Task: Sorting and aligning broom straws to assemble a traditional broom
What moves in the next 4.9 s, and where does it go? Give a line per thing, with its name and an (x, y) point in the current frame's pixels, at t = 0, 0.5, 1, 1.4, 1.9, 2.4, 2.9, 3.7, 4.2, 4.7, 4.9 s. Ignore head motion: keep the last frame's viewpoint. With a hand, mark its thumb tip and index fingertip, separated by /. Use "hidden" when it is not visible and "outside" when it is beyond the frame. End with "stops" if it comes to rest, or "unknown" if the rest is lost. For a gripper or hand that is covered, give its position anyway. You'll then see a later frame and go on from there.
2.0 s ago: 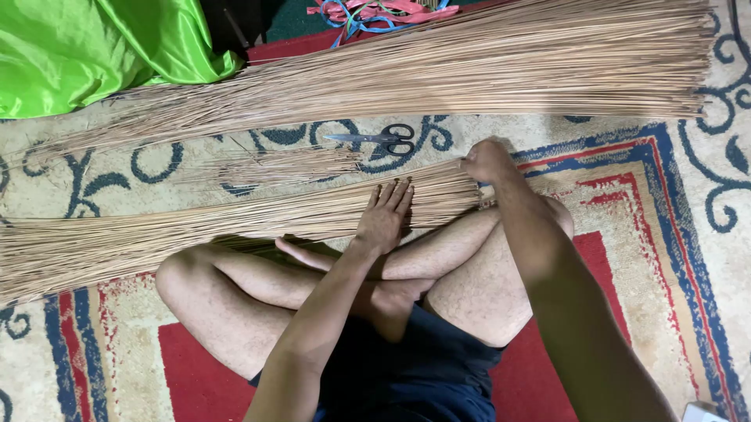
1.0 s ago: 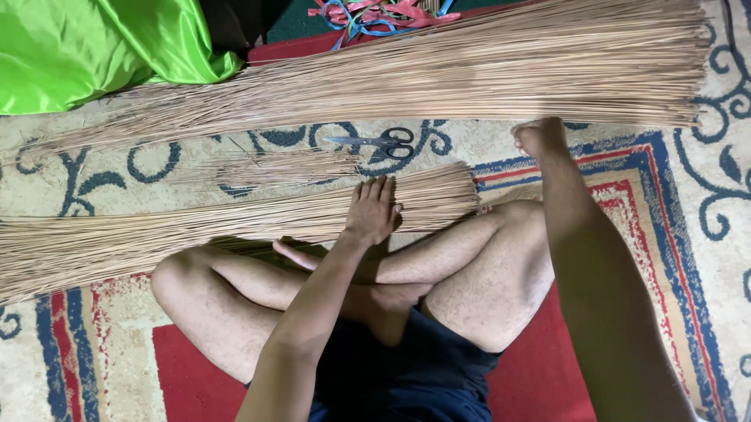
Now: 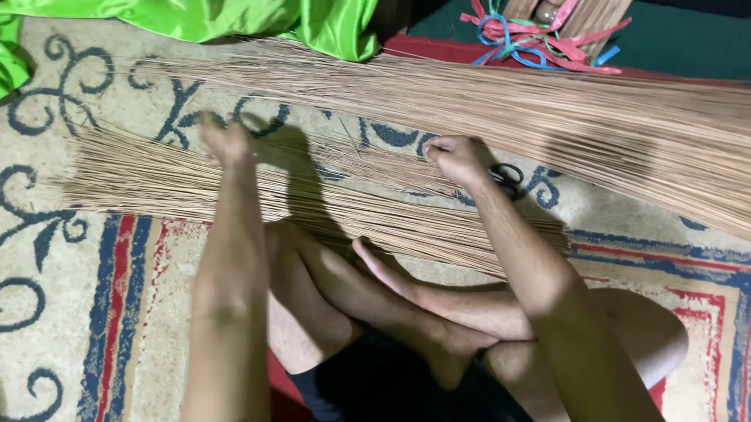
long thin broom straw: hidden hidden hidden hidden (473, 151) (470, 192) (465, 212) (470, 219) (431, 195) (402, 200) (397, 202)
left hand: (232, 112)/(213, 109) (399, 135)/(398, 119) (420, 138)/(415, 123) (418, 134)/(424, 114) (449, 156)/(457, 139) (407, 190)/(409, 190) (442, 219)/(448, 219) (460, 237)/(460, 233) (430, 198)/(427, 196) (437, 219)/(441, 219) (438, 218)/(438, 218)
right hand: (431, 147)/(426, 141) (465, 143)/(468, 137) (467, 133)/(470, 129) (474, 132)/(477, 129) (487, 160)/(490, 154) (531, 211)/(529, 206) (475, 223)/(473, 219) (470, 235)/(469, 230) (580, 237)/(572, 234) (561, 242)/(556, 235) (559, 245)/(555, 241)

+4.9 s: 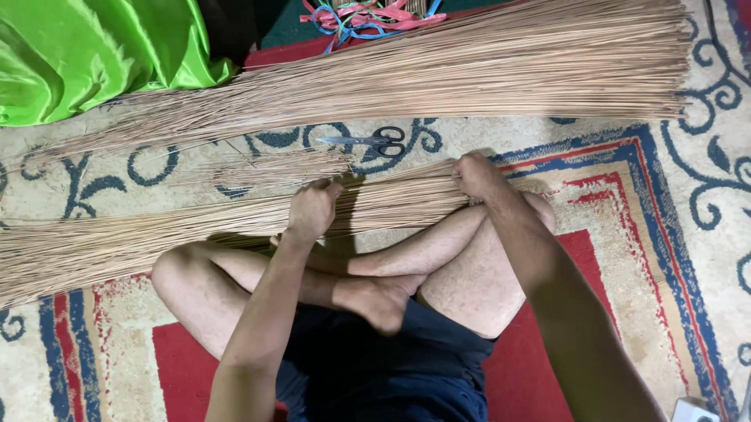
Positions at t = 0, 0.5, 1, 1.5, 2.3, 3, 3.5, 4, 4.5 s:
long thin broom straw: (296, 195) (273, 193) (258, 194) (256, 190) (245, 198) (261, 186) (308, 191) (345, 189) (370, 188)
left hand: (335, 195)/(338, 195) (316, 188)/(327, 184) (309, 188)/(315, 189) (312, 181)/(316, 187) (333, 185)/(338, 188) (302, 197)/(308, 193) (336, 202)/(343, 194) (308, 205)/(318, 196) (310, 209)/(319, 204)
right hand: (456, 181)/(453, 179) (458, 158)/(459, 149) (454, 149)/(469, 137) (455, 146)/(467, 139) (450, 150)/(452, 128) (421, 183)/(422, 185) (368, 197)/(368, 198) (401, 189)/(401, 189) (388, 195)/(388, 196)

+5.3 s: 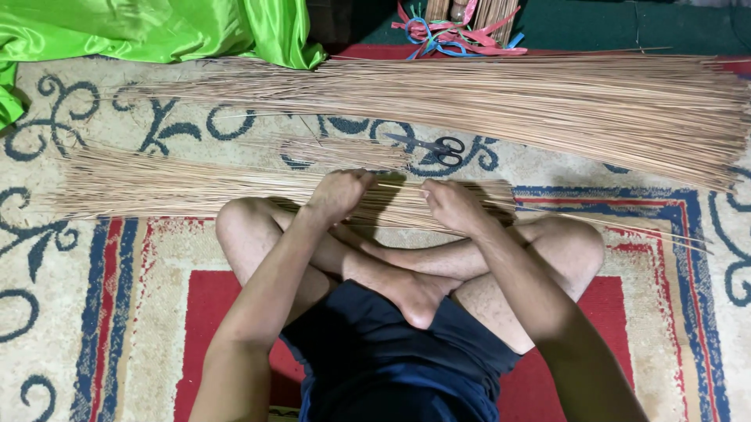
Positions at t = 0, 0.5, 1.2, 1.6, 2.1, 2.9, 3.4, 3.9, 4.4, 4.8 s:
black-handled scissors: (432, 147) (432, 147) (432, 147) (431, 145) (436, 148) (394, 133) (364, 133) stops
long thin broom straw: (460, 197) (458, 194) (451, 193) (469, 199) (465, 195) (419, 200) (407, 200) (405, 200) (404, 201) (413, 203)
left hand: (364, 191)/(365, 189) (350, 176)/(352, 175) (318, 165)/(312, 148) (323, 166)/(329, 154) (333, 163)/(333, 150) (342, 164)/(329, 157) (348, 163)/(340, 154) stops
right hand: (429, 202)/(422, 202) (370, 183)/(365, 182) (360, 170)/(355, 182) (437, 151)/(439, 146) (449, 159)/(454, 150) (397, 149)/(410, 140) (370, 147)/(393, 129) (371, 145)/(389, 125) (371, 146)/(388, 122) (367, 150)/(383, 121)

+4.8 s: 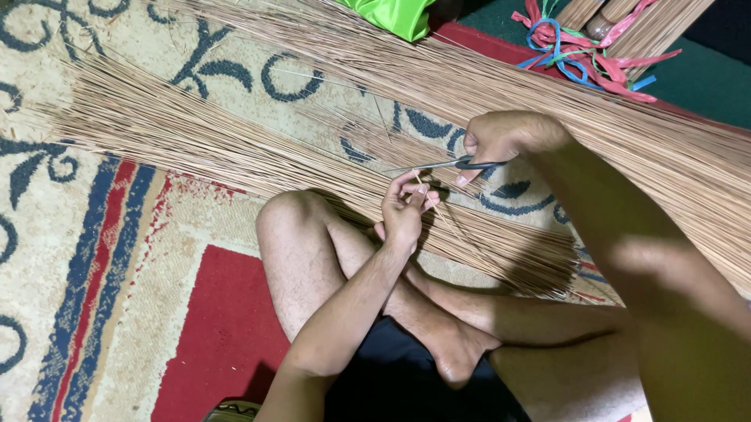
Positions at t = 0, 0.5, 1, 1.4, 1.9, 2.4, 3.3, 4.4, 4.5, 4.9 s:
black-handled scissors: (453, 163) (499, 161) (501, 167) stops
long thin broom straw: (481, 252) (560, 282) (577, 281) (583, 288) (583, 289) (498, 236) (395, 199) hidden hidden hidden
left hand: (423, 187)/(417, 171) (415, 185)/(409, 173) (407, 181)/(399, 173) (376, 163)/(366, 156) (466, 233)/(472, 226) (380, 192)/(383, 184) (408, 219)/(413, 210) (422, 230)/(431, 227) stops
right hand: (460, 188)/(491, 159) (511, 184)/(521, 175) (484, 212)/(479, 215) (518, 250)/(511, 252) (482, 241)/(476, 242) (543, 262)/(537, 261) (535, 258)/(528, 256) (510, 254)/(507, 250) stops

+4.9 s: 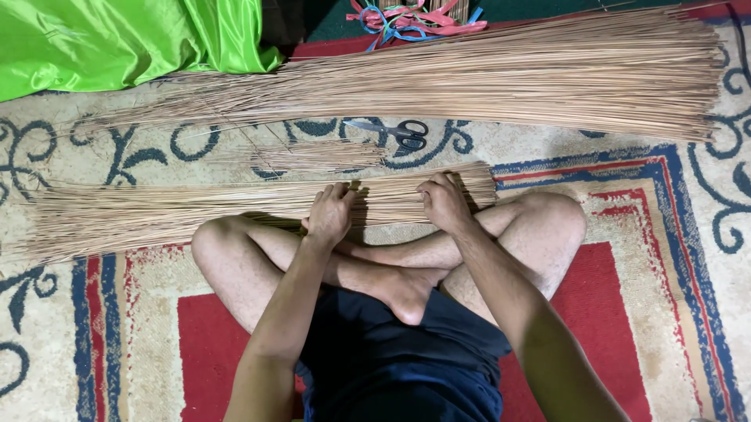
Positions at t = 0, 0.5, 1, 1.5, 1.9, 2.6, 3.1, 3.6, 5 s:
long thin broom straw: hidden hidden hidden hidden hidden hidden (317, 115) (335, 136) (376, 161)
left hand: (347, 206)/(351, 203) (350, 202)/(353, 196) (296, 152)/(298, 143) (255, 151)/(273, 129) (258, 142)/(263, 132) (271, 135)/(269, 123) (270, 115)/(269, 117) (257, 146)/(253, 151) (357, 167)/(358, 167)
right hand: (424, 194)/(419, 191) (422, 192)/(418, 185) (395, 150)/(393, 145) (357, 150)/(354, 144) (364, 141)/(361, 135) (358, 138)/(355, 132) (345, 133)/(344, 126) (372, 138)/(370, 133) (393, 167)/(394, 164)

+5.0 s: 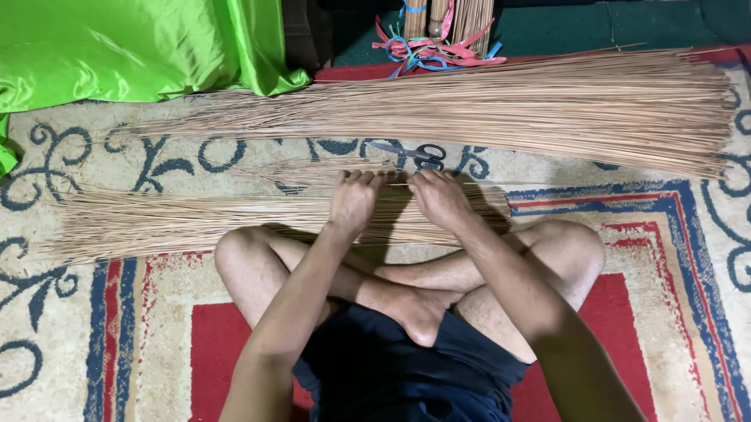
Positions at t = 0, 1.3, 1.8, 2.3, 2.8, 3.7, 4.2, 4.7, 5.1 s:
long thin broom straw: (397, 184) (328, 190) (328, 193) (324, 196) (316, 191) (308, 194) (307, 199) (329, 198) (360, 191)
left hand: (379, 189)/(379, 188) (392, 196)/(391, 195) (386, 199)/(389, 197) (390, 193)/(392, 193) (388, 184)/(389, 184) (383, 188)/(386, 190) (397, 195)/(398, 195) (397, 205)/(397, 205) (372, 203)/(377, 205)
right hand: (413, 190)/(413, 187) (491, 197)/(488, 194) (479, 198)/(477, 198) (494, 197)/(490, 185) (509, 160)/(517, 155) (509, 167)/(523, 160) (497, 162)/(506, 144) (441, 207)/(438, 209) (456, 202)/(454, 202)

